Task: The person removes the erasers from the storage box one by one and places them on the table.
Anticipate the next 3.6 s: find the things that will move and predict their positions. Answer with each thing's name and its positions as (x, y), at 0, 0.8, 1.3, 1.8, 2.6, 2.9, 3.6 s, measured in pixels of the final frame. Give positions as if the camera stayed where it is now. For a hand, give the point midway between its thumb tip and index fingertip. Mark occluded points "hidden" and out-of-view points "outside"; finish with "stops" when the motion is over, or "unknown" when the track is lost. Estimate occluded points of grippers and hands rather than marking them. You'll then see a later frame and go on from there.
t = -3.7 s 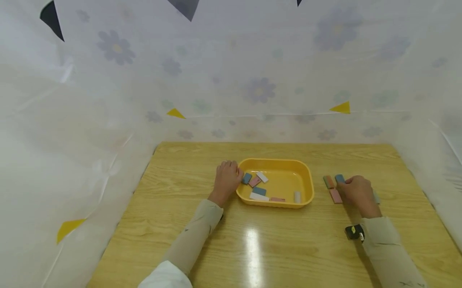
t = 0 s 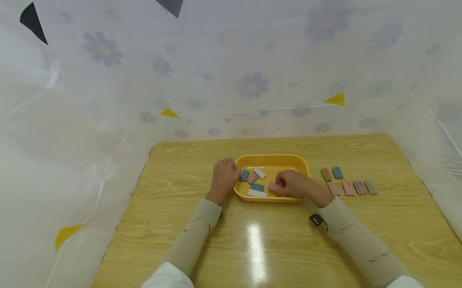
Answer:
pink eraser: (275, 188) (281, 174) (309, 166) (344, 165) (350, 171) (348, 171) hidden
right hand: (277, 189) (285, 178) (312, 168) (347, 168) (353, 175) (351, 175) (345, 165)

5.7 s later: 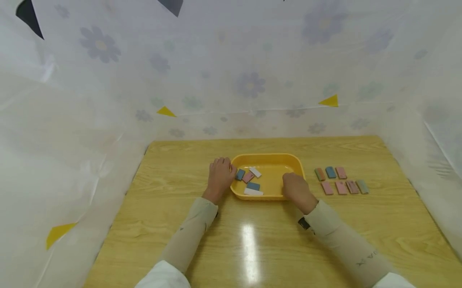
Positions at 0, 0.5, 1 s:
right hand: (289, 186) (286, 184) (284, 175)

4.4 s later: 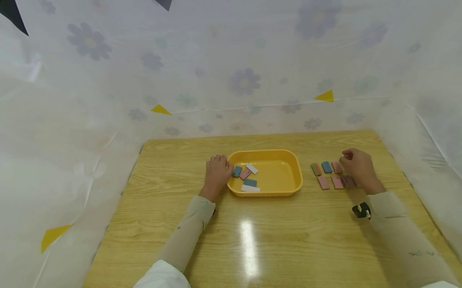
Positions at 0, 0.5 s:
right hand: (344, 156) (298, 166)

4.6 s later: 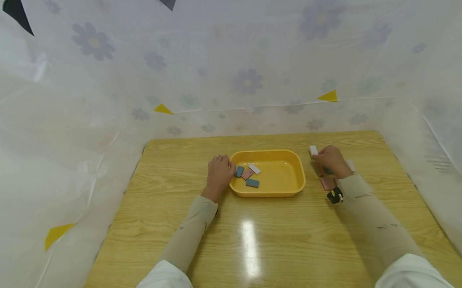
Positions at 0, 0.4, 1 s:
right hand: (321, 160) (319, 162) (299, 152)

